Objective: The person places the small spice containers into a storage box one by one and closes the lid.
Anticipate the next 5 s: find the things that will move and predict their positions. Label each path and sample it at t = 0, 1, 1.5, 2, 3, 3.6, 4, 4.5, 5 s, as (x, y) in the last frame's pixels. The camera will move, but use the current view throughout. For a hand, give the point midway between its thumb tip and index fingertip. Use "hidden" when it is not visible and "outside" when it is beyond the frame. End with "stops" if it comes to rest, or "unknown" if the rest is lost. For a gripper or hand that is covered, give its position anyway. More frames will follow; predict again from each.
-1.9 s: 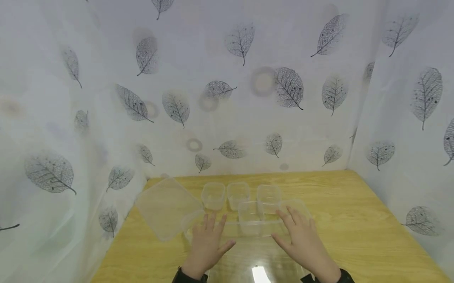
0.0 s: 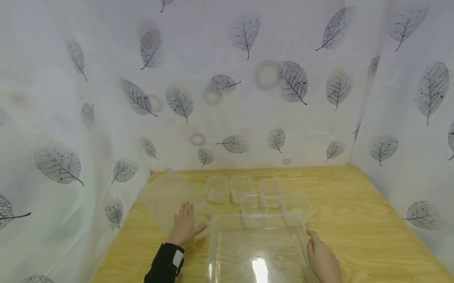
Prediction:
small clear plastic spice container: (199, 219) (197, 222) (196, 222) (193, 210) (223, 214) (230, 222) (233, 230) (235, 240) (236, 246)
left hand: (199, 213) (199, 220) (196, 221) (191, 212) (218, 215) (227, 225) (231, 232) (234, 241) (235, 245)

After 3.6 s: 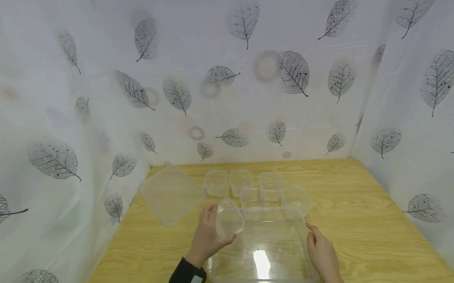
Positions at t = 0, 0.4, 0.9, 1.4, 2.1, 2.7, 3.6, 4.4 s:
small clear plastic spice container: (228, 219) (232, 226) (234, 236) (235, 242) (235, 247) (234, 248) (233, 251) (232, 253)
left hand: (226, 220) (231, 227) (233, 235) (235, 239) (238, 243) (239, 244) (239, 250) (241, 251)

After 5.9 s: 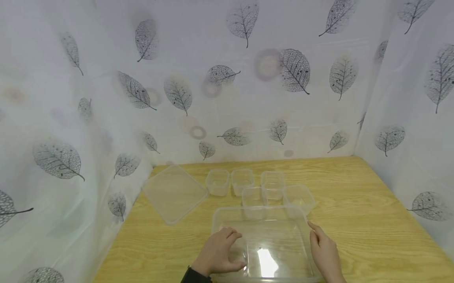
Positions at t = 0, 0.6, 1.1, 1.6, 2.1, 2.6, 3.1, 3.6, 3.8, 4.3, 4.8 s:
left hand: (243, 251) (242, 253) (242, 252) (243, 250) (243, 250) (243, 249) (226, 228) (224, 228) (223, 224) (215, 195) (211, 189)

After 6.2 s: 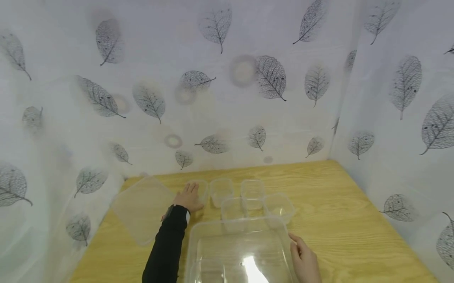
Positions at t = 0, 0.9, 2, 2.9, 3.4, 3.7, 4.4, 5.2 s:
small clear plastic spice container: (197, 193) (199, 195) (199, 202) (198, 203) (197, 201) (200, 208) (204, 226) (206, 237)
left hand: (200, 195) (201, 205) (202, 199) (196, 200) (196, 201) (197, 208) (200, 228) (203, 239)

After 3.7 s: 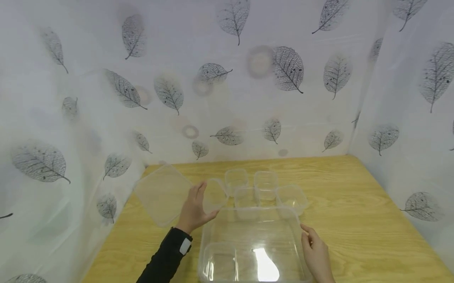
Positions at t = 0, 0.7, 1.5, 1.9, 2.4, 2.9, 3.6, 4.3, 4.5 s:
small clear plastic spice container: (214, 196) (218, 212) (219, 223) (218, 224) stops
left hand: (211, 196) (214, 214) (217, 225) (217, 226) (219, 226) (220, 227) (221, 228) (220, 231) (219, 232)

